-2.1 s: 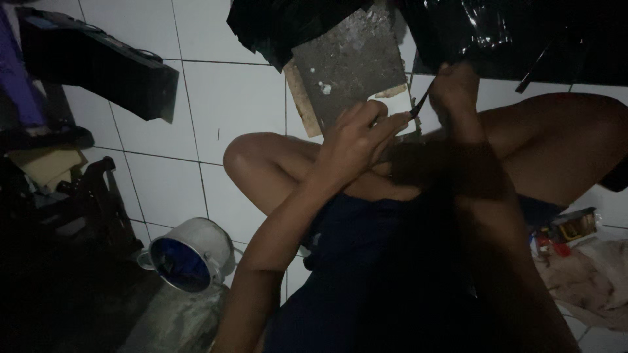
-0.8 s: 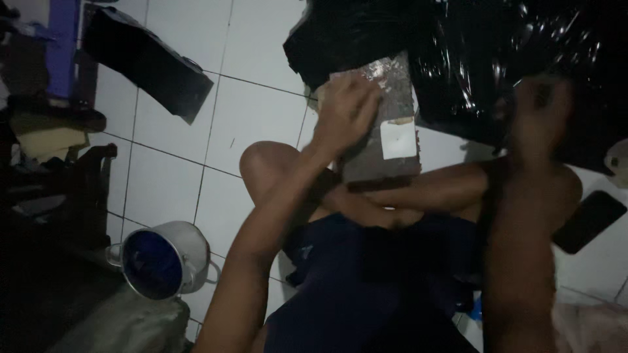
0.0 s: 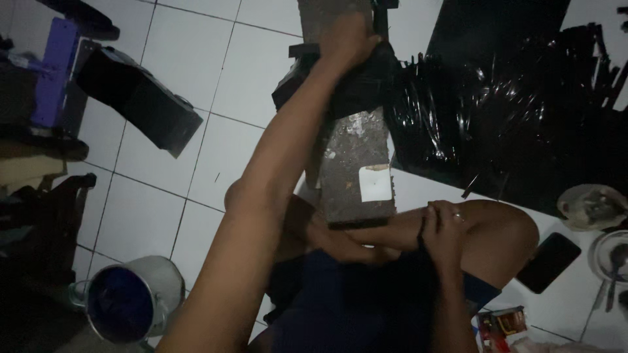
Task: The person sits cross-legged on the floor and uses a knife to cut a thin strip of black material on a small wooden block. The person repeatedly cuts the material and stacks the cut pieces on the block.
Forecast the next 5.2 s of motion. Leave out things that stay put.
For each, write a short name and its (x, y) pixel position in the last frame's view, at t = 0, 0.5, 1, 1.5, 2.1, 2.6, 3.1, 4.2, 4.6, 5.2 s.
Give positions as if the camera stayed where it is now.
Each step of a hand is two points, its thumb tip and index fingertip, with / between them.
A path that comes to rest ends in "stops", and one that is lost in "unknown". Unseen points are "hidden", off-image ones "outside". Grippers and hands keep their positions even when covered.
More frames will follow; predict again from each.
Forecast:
thin black strip: hidden hidden hidden hidden hidden hidden (369, 147) (378, 136) (377, 187) (355, 189)
thin black strip: hidden hidden hidden hidden hidden hidden (374, 138) (379, 112) (357, 140) (357, 140)
left hand: (383, 39)/(368, 36) (352, 72)/(344, 55) (347, 70)/(346, 60) (344, 72)/(343, 52) (343, 67)/(342, 58) (344, 71)/(347, 60) (365, 162)/(370, 135) (358, 133)/(368, 112) (368, 195)/(375, 177) (331, 195)/(332, 168)
right hand: (432, 209)/(432, 203) (424, 212)/(425, 206) (422, 214)/(424, 208) (421, 212)/(422, 205) (419, 212)/(421, 205) (418, 213)/(421, 207) (420, 213)/(421, 209) (417, 216)/(421, 210) (419, 200)/(416, 192) (395, 190)/(392, 180)

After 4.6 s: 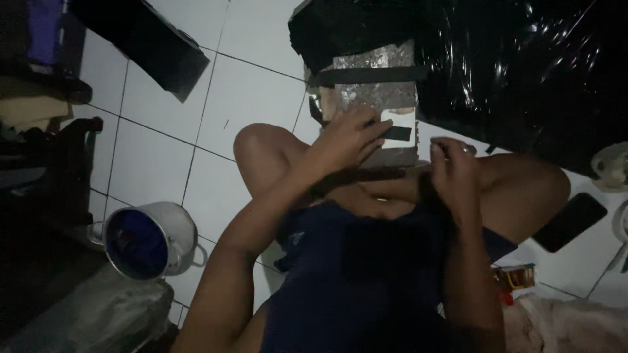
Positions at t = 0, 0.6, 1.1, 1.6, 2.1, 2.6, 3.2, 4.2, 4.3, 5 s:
thin black strip: (392, 132) (369, 135) (360, 139) (362, 139) (370, 145) (410, 135) (419, 136) (417, 144) (416, 144) (420, 140)
left hand: (382, 141)/(392, 122) (341, 141)/(344, 112) (394, 147)/(397, 131) (390, 144)/(395, 137) (396, 149)/(400, 142) (402, 144)/(403, 136) (401, 141)/(413, 133) (402, 147)/(415, 138) (404, 148)/(416, 138) (409, 151)/(428, 137)
right hand: (436, 149)/(433, 142) (413, 137)/(410, 126) (410, 139)/(409, 129) (419, 144)/(410, 133) (425, 148)/(422, 133) (424, 123)/(422, 129) (436, 121)/(431, 130) (433, 121)/(430, 128) (431, 122)/(427, 131) (437, 128)/(434, 136)

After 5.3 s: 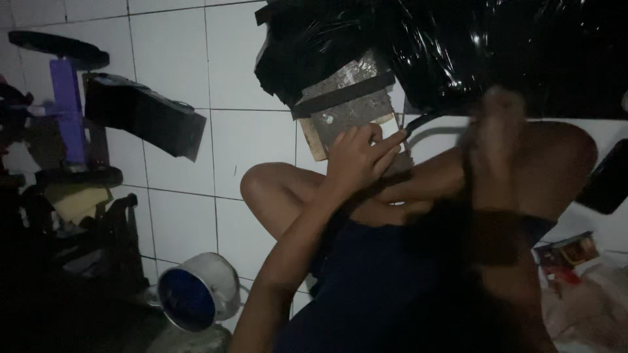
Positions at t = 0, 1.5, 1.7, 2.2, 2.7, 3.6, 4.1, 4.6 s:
thin black strip: (422, 120) (309, 163) (308, 164) (311, 162) (314, 165) (390, 140) (395, 139) (401, 138)
left hand: (395, 149)/(403, 134) (368, 152)/(368, 137) (369, 153)/(370, 140) (366, 155)/(373, 145) (371, 156)/(378, 143) (373, 154)/(379, 144) (374, 156)/(381, 146) (377, 158)/(383, 148)
right hand: (495, 87)/(491, 89) (382, 145)/(378, 132) (380, 146)/(378, 133) (403, 148)/(389, 138) (388, 135)/(391, 136) (408, 120)/(410, 128) (413, 114)/(414, 123) (420, 112)/(425, 118)

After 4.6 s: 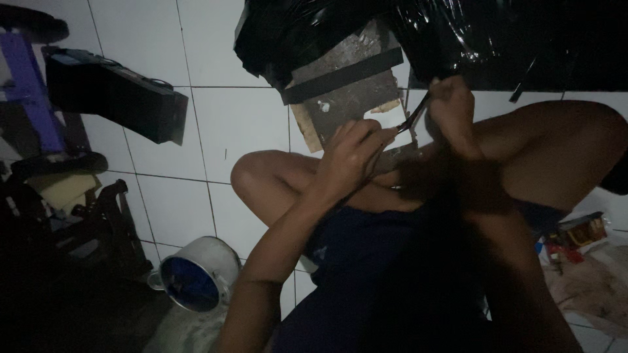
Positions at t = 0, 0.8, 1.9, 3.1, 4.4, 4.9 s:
thin black strip: (342, 76) (342, 76) (342, 76) (363, 112) (353, 146) (358, 146)
left hand: (386, 142)/(394, 132) (391, 144)/(399, 131) (384, 136)/(389, 119) (353, 126)/(357, 114) (374, 148)/(382, 143) (382, 147)/(387, 138)
right hand: (434, 83)/(438, 91) (439, 83)/(441, 88) outside (452, 132)/(453, 126) (412, 143)/(393, 136) (415, 120)/(417, 120)

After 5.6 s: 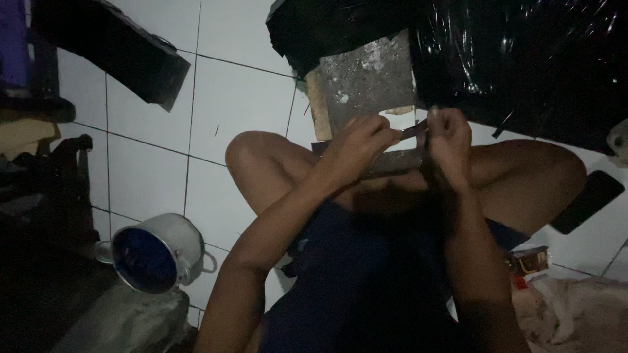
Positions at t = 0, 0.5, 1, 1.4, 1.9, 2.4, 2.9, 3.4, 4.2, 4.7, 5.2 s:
thin black strip: (408, 132) (416, 132) (417, 133) (428, 124) (397, 126) (358, 130) (325, 139) (325, 140) (328, 152) (403, 139) (410, 136)
left hand: (391, 144)/(398, 138) (395, 144)/(401, 137) (394, 142)/(405, 134) (400, 145)/(417, 131) (411, 141)/(416, 132) (374, 141)/(387, 119) (389, 147)/(394, 127) (383, 153)/(393, 142) (396, 148)/(408, 133) (383, 150)/(395, 142) (385, 150)/(397, 143)
right hand: (434, 109)/(431, 118) (442, 105)/(438, 115) (447, 108)/(443, 118) (470, 103)/(468, 108) (566, 131)/(568, 127) (394, 177)/(399, 169) (407, 145)/(407, 128) (423, 153)/(404, 137) (418, 123)/(417, 131) (423, 120)/(420, 131) (430, 116)/(428, 124)

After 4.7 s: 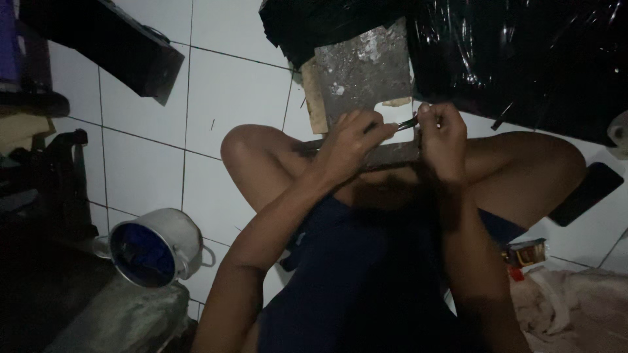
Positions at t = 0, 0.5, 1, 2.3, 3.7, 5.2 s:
thin black strip: (402, 126) (410, 123) (413, 122) (419, 117) hidden hidden
left hand: (382, 137)/(395, 128) (384, 137)/(396, 129) (389, 138)/(399, 129) (396, 141)/(414, 122) (371, 46)/(374, 29) (373, 138)/(377, 125)
right hand: (423, 107)/(420, 118) (431, 102)/(429, 111) (434, 98)/(433, 107) (442, 105)/(443, 108) (438, 150)/(446, 151) (408, 142)/(408, 124)

